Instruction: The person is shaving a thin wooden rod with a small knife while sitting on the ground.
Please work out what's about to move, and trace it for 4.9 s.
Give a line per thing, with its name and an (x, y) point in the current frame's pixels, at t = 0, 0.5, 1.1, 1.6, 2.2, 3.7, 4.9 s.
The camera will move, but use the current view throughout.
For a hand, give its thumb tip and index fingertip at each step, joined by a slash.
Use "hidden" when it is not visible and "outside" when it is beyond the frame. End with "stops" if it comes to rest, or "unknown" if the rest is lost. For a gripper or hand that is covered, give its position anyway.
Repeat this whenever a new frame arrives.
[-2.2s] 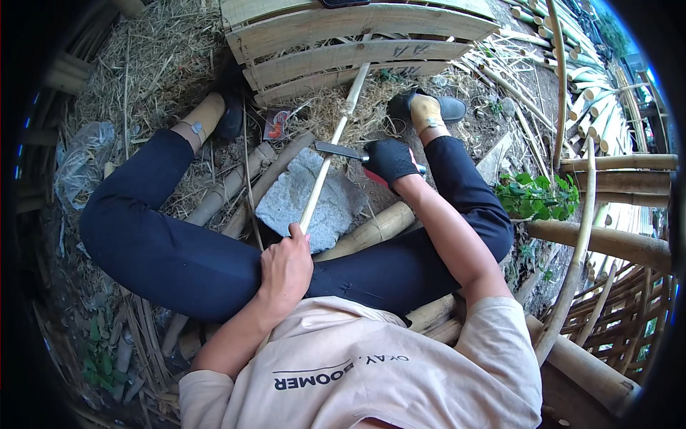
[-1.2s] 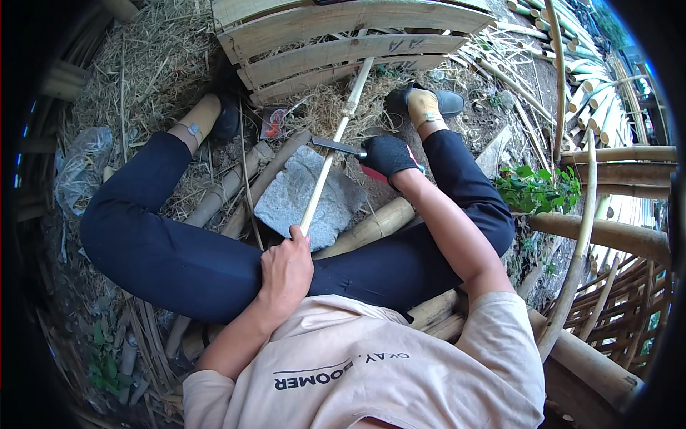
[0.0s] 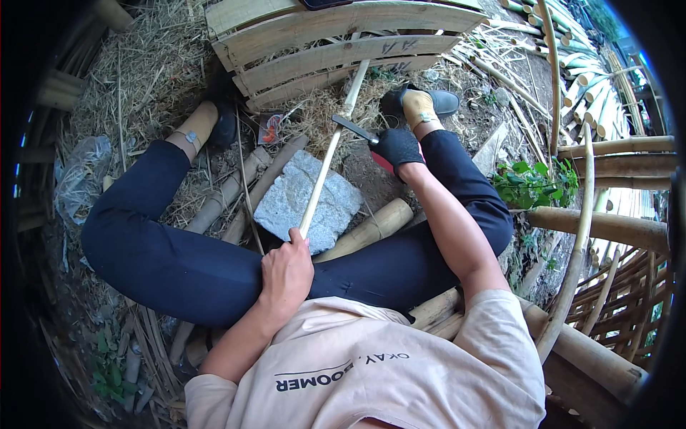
small knife: (357, 130) (335, 145) (334, 148) (359, 129) (354, 125) (320, 175) (319, 169)
left hand: (308, 242)/(297, 245) (309, 240)/(298, 242) (305, 229)/(310, 239) (302, 232)/(301, 241) (304, 234)/(301, 241) (299, 214)/(303, 233) (300, 193)/(307, 212)
right hand: (375, 144)/(381, 145) (348, 165)/(358, 161) (350, 166)/(360, 163) (376, 144)/(384, 145) (372, 142)/(378, 142) (343, 195)/(348, 173) (338, 190)/(351, 177)

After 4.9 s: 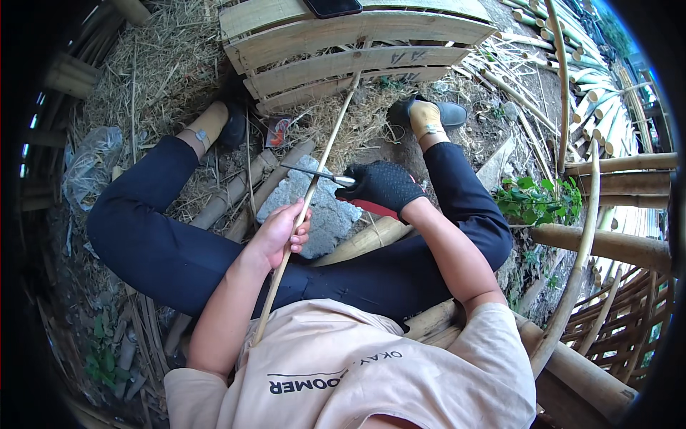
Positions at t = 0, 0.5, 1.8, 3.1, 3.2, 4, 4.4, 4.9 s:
small knife: (322, 175) (321, 173) (319, 180) (323, 177) (345, 151) (358, 140) (329, 172) (324, 183)
left hand: (301, 198)/(307, 216) (303, 198)/(306, 215) (304, 206)/(299, 217) (304, 209)/(298, 217) (305, 210)/(299, 219) (308, 210)/(308, 227) (307, 206)/(309, 224) (302, 209)/(302, 226)
right hand: (339, 196)/(353, 184) (339, 196)/(343, 188) (342, 191)/(347, 188) (352, 181)/(353, 177) (368, 168)/(369, 166) (371, 158)/(377, 158) (346, 188)/(352, 184) (348, 192)/(353, 186)

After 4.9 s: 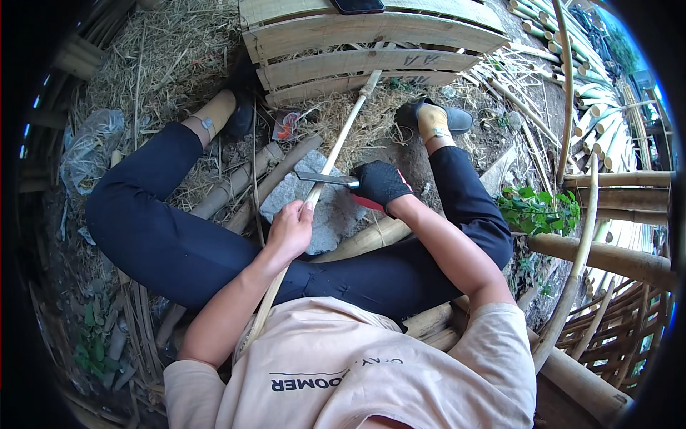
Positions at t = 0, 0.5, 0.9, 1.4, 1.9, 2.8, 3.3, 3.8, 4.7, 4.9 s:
small knife: (330, 179) (342, 166) (332, 177) (371, 142) (337, 171) (344, 169) (347, 165) (344, 172) (341, 171) (336, 177)
right hand: (353, 189)/(359, 184) (357, 186)/(363, 182) (355, 186)/(359, 182) (378, 161)/(386, 161) (357, 184)/(363, 181) (354, 189)/(360, 185) (365, 172)/(372, 170) (358, 184)/(363, 180) (355, 194)/(363, 188) (353, 197)/(360, 192)

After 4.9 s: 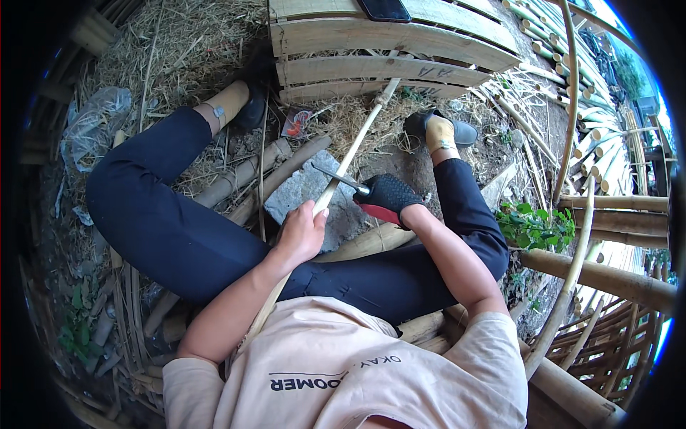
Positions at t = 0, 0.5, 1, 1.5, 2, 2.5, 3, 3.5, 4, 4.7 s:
small knife: (343, 179) (375, 153) (334, 190) (339, 181) (341, 175) (340, 174) (340, 173) (362, 163) (348, 169) (342, 170)
right hand: (358, 200)/(366, 195) (384, 172)/(391, 173) (349, 208)/(361, 199) (356, 199)/(367, 189) (356, 197)/(368, 185) (351, 194)/(362, 189) (363, 188)/(365, 184) (373, 182)/(381, 179) (367, 178)/(370, 175) (353, 187)/(359, 183)

